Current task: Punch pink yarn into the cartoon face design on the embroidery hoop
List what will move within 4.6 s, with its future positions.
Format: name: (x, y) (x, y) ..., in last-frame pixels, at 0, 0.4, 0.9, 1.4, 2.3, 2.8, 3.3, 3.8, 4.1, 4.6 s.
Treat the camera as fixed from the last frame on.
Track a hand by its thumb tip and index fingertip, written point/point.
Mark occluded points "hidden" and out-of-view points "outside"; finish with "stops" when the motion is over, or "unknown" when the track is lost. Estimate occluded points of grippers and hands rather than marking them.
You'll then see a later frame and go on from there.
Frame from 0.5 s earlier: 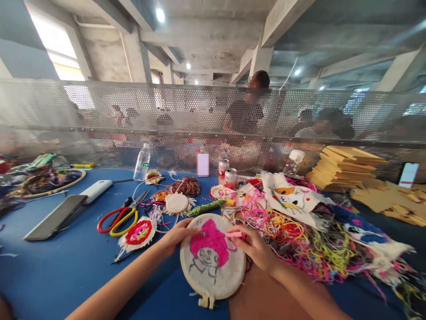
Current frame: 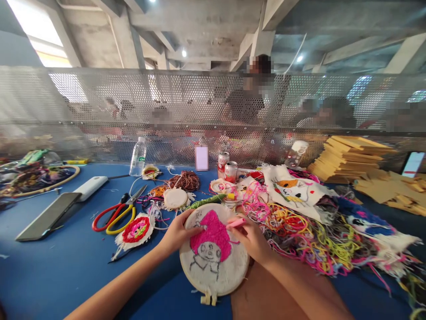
pink punch needle: (235, 223) (246, 224) (250, 229) (253, 228) (243, 233) (246, 229) (252, 229) (250, 231) (237, 237) (251, 229)
right hand: (230, 228)/(228, 229) (240, 228)/(233, 227) (239, 231)/(236, 229) (243, 229)/(235, 227) (233, 231)/(233, 235) (235, 230)/(233, 232) (243, 229)/(239, 231) (240, 232)/(236, 234) (229, 236)/(230, 238) (241, 232)/(236, 232)

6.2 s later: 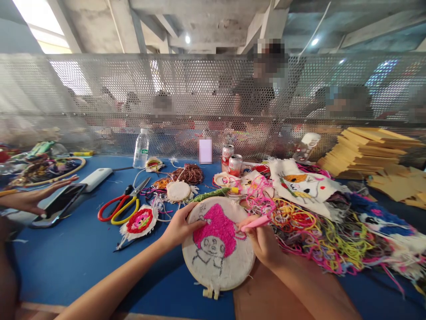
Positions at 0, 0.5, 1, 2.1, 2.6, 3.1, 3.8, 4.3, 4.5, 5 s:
pink punch needle: (256, 223) (240, 231) (257, 220) (238, 232) (235, 232) (230, 229) (221, 226) (220, 221) (220, 225) (234, 224)
pink yarn strand: hidden hidden hidden hidden hidden (235, 216) (218, 197) (215, 211) (205, 206) (216, 214)
left hand: (207, 222)/(205, 207) (206, 222)/(205, 206) (206, 222)/(205, 207) (205, 221)/(204, 207) (199, 214)/(197, 208) (235, 233)/(235, 225) (228, 227)/(224, 231) (227, 228)/(221, 229) (229, 229)/(221, 230) (198, 220)/(188, 218)
right hand: (248, 229)/(242, 231) (232, 233)/(235, 236) (249, 226)/(242, 229) (230, 236)/(233, 237) (227, 236)/(231, 239) (233, 233)/(230, 235) (216, 179)/(213, 177) (235, 239)/(225, 223) (225, 236)/(227, 234) (230, 231)/(229, 232)

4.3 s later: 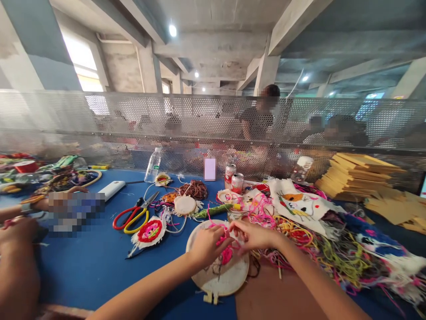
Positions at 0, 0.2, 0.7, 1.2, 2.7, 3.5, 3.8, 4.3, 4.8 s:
embroidery hoop with pink cartoon face: (218, 259) (218, 259) (219, 257) (221, 255) (223, 251) stops
pink punch needle: (225, 233) (225, 236) (237, 236) (242, 234) (249, 228) (253, 229) (252, 232) (243, 245) (256, 233)
pink yarn strand: (220, 223) (211, 218) (220, 226) (226, 227) (234, 226) (235, 225) (234, 227) (228, 231) (243, 225)
left hand: (231, 239)/(225, 241) (233, 240)/(225, 242) (204, 232)/(195, 230) (207, 224)/(201, 229) (211, 226)/(208, 220) stops
right hand: (239, 252)/(229, 235) (229, 247)/(231, 245) (234, 242)/(233, 244) (237, 242)/(234, 242) (243, 238)/(242, 237) (249, 236)/(244, 235) (247, 238)/(242, 240) (242, 244)/(236, 246) (250, 238)/(243, 239)

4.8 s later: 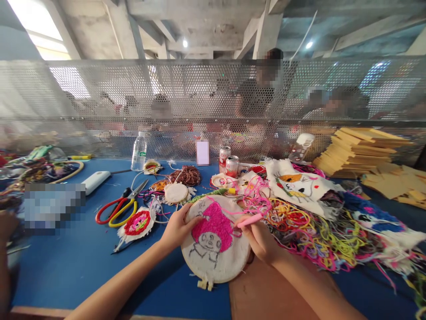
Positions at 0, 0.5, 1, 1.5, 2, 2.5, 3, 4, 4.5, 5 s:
pink punch needle: (250, 220) (238, 232) (249, 221) (239, 223) (246, 218) (237, 227) (247, 217) (240, 220) (249, 216) (243, 220)
pink yarn strand: (236, 212) (224, 219) (234, 214) (229, 221) (234, 219) (235, 234) (247, 212) (245, 216) (244, 222) (244, 217)
right hand: (243, 226)/(236, 228) (235, 233)/(230, 233) (243, 227)/(236, 227) (237, 228)/(230, 229) (241, 223)/(236, 224) (235, 228)/(229, 229) (241, 223)/(236, 224) (236, 225)/(231, 225) (243, 224)/(236, 221) (238, 224)/(233, 225)

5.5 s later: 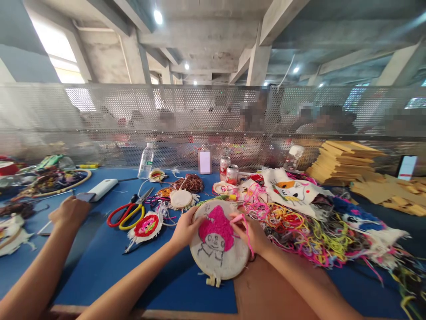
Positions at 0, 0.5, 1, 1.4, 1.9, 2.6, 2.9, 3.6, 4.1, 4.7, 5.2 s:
pink punch needle: (237, 219) (252, 219) (258, 219) (258, 218) (248, 222) (259, 217) (260, 216) (243, 229) (242, 231) (245, 222) (254, 219)
pink yarn strand: (249, 238) (269, 232) (278, 230) (279, 222) (263, 231) (281, 224) (281, 222) (258, 239) (255, 243) (259, 229) (252, 215)
left hand: (112, 204)/(108, 207) (189, 209)/(190, 204) (212, 221)/(208, 209) stops
right hand: (233, 223)/(231, 223) (242, 222)/(238, 223) (248, 222)/(242, 221) (248, 221)/(244, 223) (240, 225)/(237, 224) (248, 221)/(246, 222) (248, 220)/(246, 221) (235, 230)/(237, 233) (235, 230)/(234, 231) (239, 227)/(239, 228) (246, 222)/(242, 225)

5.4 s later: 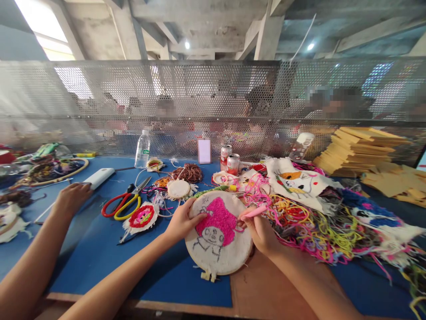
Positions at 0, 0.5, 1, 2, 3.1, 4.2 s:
pink punch needle: (254, 212) (253, 213) (247, 219) (249, 226) (243, 223) (249, 219)
pink yarn strand: (251, 209) (252, 210) (262, 226) (267, 234) (262, 227) (270, 222)
right hand: (245, 217)/(241, 220) (245, 218)/(241, 221) (236, 224)/(238, 228) (234, 226)/(237, 228) (235, 226)/(234, 229) (241, 222)/(237, 223)

